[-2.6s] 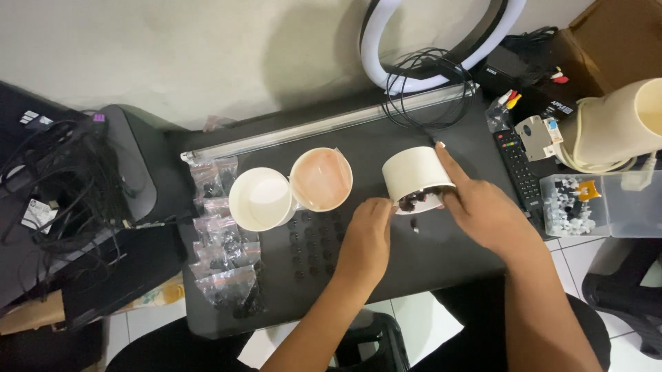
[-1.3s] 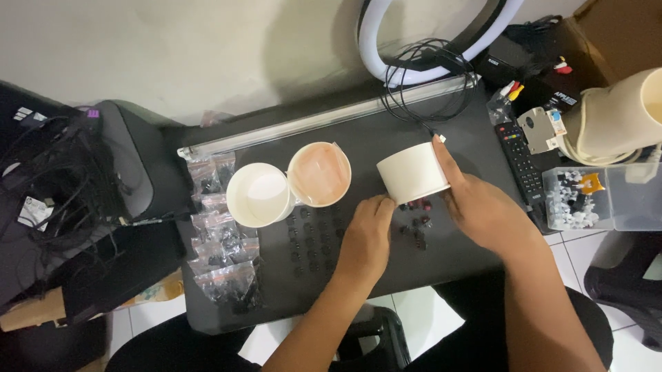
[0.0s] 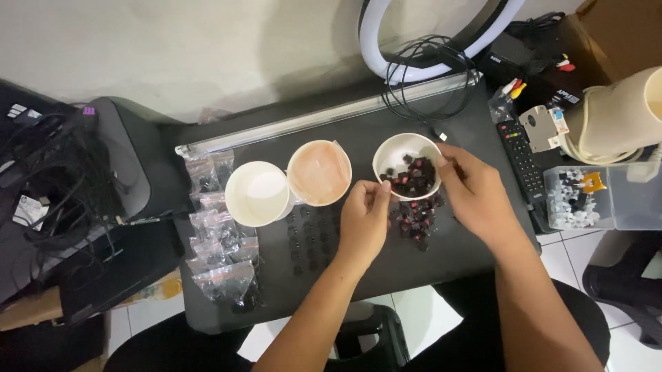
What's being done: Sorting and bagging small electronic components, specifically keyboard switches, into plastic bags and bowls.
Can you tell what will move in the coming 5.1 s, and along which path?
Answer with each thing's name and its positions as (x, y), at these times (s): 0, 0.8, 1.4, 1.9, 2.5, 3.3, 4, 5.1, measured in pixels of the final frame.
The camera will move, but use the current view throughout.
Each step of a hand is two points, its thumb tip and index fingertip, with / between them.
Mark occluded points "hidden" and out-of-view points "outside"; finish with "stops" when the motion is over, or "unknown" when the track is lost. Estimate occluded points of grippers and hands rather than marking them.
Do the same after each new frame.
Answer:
white paper cup of keyboard switches: (408, 166) (399, 146) stops
black keyboard switch: hidden hidden (373, 244) (369, 253) (341, 257) (385, 226) (396, 211) (354, 203)
left hand: (387, 183)/(388, 196) (386, 213)/(386, 208) (325, 261)/(329, 255) (329, 260)/(330, 254) (325, 256)/(325, 253) (379, 233)/(377, 233) (392, 219)/(388, 211) (353, 210)/(349, 198)
right hand: (444, 158)/(432, 151) (432, 151)/(430, 141) (404, 245)/(373, 242) (374, 259)/(370, 251) (349, 265)/(348, 257) (423, 216)/(423, 206) (432, 210)/(430, 198) (412, 215)/(407, 204)

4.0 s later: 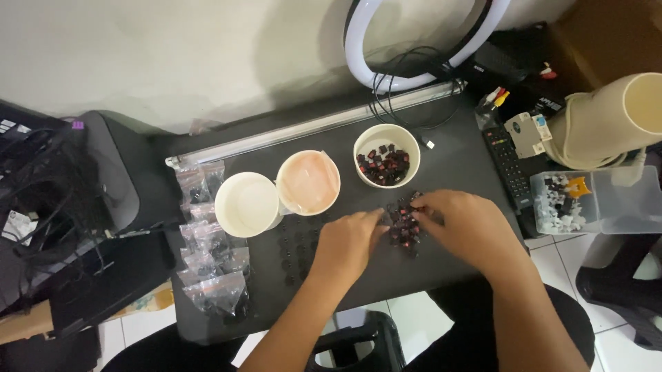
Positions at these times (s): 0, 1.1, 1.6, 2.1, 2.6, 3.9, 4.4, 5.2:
black keyboard switch: (386, 219) (345, 211) hidden hidden hidden hidden hidden hidden
black keyboard switch: hidden hidden (387, 211) (380, 215) (347, 237) (341, 232) hidden hidden
black keyboard switch: hidden hidden hidden hidden hidden (390, 231) (367, 237) (342, 241)
left hand: (382, 228)/(379, 219) (343, 219)/(340, 207) (336, 230)/(332, 220) (314, 243)/(310, 237) (346, 247)/(341, 235) (338, 239)/(337, 228) (341, 255)/(337, 246) (339, 249)/(341, 238)
right hand: (420, 218)/(419, 206) (402, 224)/(396, 213) (392, 222)/(393, 210) (380, 221)/(376, 214) (354, 238)/(359, 223) (398, 237)/(399, 229) (365, 245)/(370, 243) (375, 214)/(377, 199)

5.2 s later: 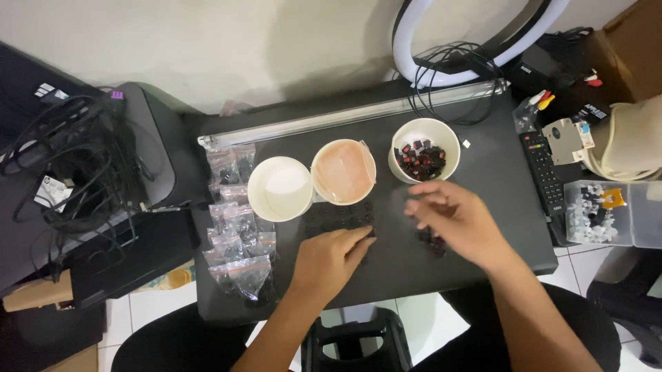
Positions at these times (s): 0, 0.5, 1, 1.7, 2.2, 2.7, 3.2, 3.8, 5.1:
black keyboard switch: hidden hidden (400, 216) (371, 249) (373, 246) (373, 243) (376, 245) (374, 243) hidden
black keyboard switch: hidden hidden hidden hidden hidden hidden hidden (422, 238) (370, 244)
left hand: (368, 241)/(370, 230) (373, 237)/(372, 228) (368, 240)/(364, 225) (366, 259)/(366, 245) (373, 257)/(369, 238) (370, 249)/(370, 242) (375, 250)/(374, 244) (372, 252)/(369, 238) (367, 252)/(360, 244)
right hand: (411, 208)/(411, 193) (420, 209)/(421, 201) (406, 223)/(398, 212) (377, 248)/(367, 248) (382, 244)/(371, 249) (414, 202)/(409, 194) (407, 207)/(401, 202) (423, 243)/(427, 240) (379, 244)/(371, 204)

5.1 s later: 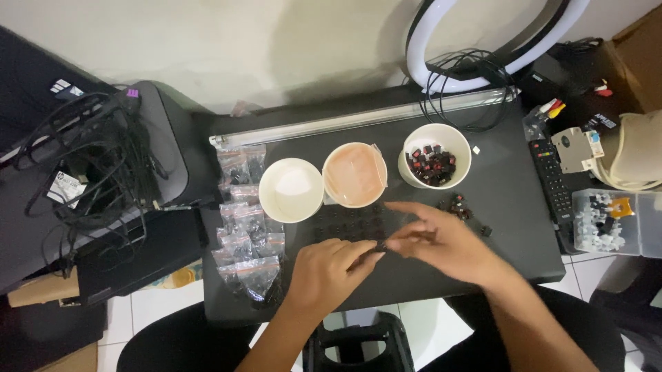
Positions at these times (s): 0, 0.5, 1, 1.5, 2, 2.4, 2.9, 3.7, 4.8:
black keyboard switch: (381, 247) (389, 265) (387, 263) (388, 260) hidden hidden hidden hidden hidden
black keyboard switch: hidden hidden hidden (419, 242) (399, 244) (393, 247) (394, 215) (393, 210) (390, 210)
left hand: (377, 255)/(371, 247) (387, 272)/(384, 268) (387, 271)/(382, 264) (389, 268)/(381, 263) (391, 263)/(381, 243) (391, 256)/(386, 244) (392, 222)/(388, 213) (392, 218)/(388, 208) (369, 252)/(365, 240)
right hand: (391, 248)/(382, 207) (453, 201)/(443, 190) (436, 246)/(435, 240) (423, 249)/(420, 245) (408, 245)/(402, 243) (398, 246)/(393, 247) (446, 211)/(436, 208) (442, 210)/(433, 212) (428, 235)/(426, 229)

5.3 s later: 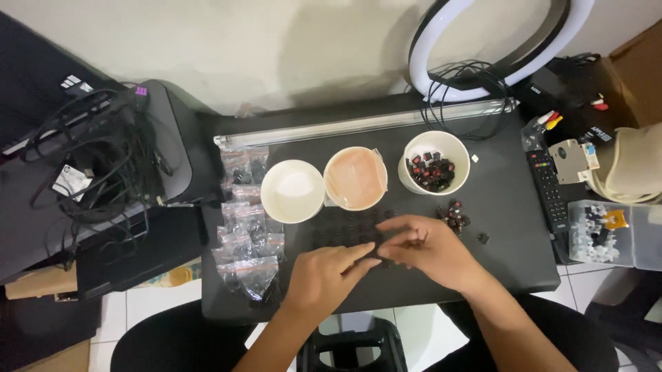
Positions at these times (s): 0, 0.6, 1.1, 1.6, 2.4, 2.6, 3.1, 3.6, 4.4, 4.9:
black keyboard switch: (376, 251) (388, 230) (397, 224) (397, 226) (391, 224) stops
black keyboard switch: hidden (426, 246) (426, 246) (429, 245) (383, 261) (377, 256) (377, 258) (381, 246) (394, 236) (394, 240)
left hand: (374, 263)/(371, 247) (384, 239)/(383, 228) (396, 230)/(391, 222) (398, 233)/(392, 224) (380, 275)/(377, 251) (375, 268)/(373, 253) (379, 269)/(371, 255) (380, 254)/(377, 242) (395, 240)/(390, 235) (391, 248)/(386, 240)
right hand: (382, 252)/(375, 232) (449, 216)/(447, 205) (451, 220)/(448, 211) (441, 247)/(438, 231) (392, 272)/(387, 257) (388, 263)/(376, 250) (387, 261)/(377, 231) (408, 237)/(399, 217) (427, 228)/(424, 214) (443, 264)/(457, 265)

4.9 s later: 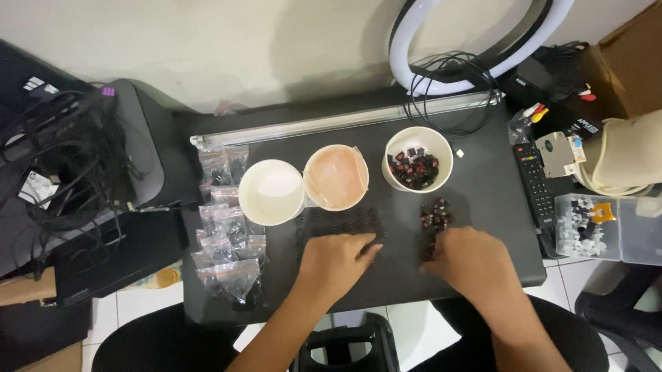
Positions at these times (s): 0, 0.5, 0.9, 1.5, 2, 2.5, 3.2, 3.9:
black keyboard switch: (427, 257) (384, 260) (358, 254) (364, 254) (385, 246) (385, 248) (382, 247) hidden
black keyboard switch: hidden hidden hidden hidden hidden hidden (412, 246) (354, 260)
left hand: (375, 248)/(371, 239) (347, 261)/(344, 248) (354, 268)/(347, 253) (360, 264)/(356, 254) (383, 253)/(382, 245) (383, 254)/(380, 252) (380, 255)/(377, 245) (351, 275)/(344, 256)
right hand: (428, 262)/(443, 263) (387, 270)/(379, 267) (362, 258)/(355, 251) (383, 236)/(373, 236) (425, 224)/(417, 223) (417, 251)/(418, 245) (413, 255)/(413, 255) (362, 266)/(357, 239)

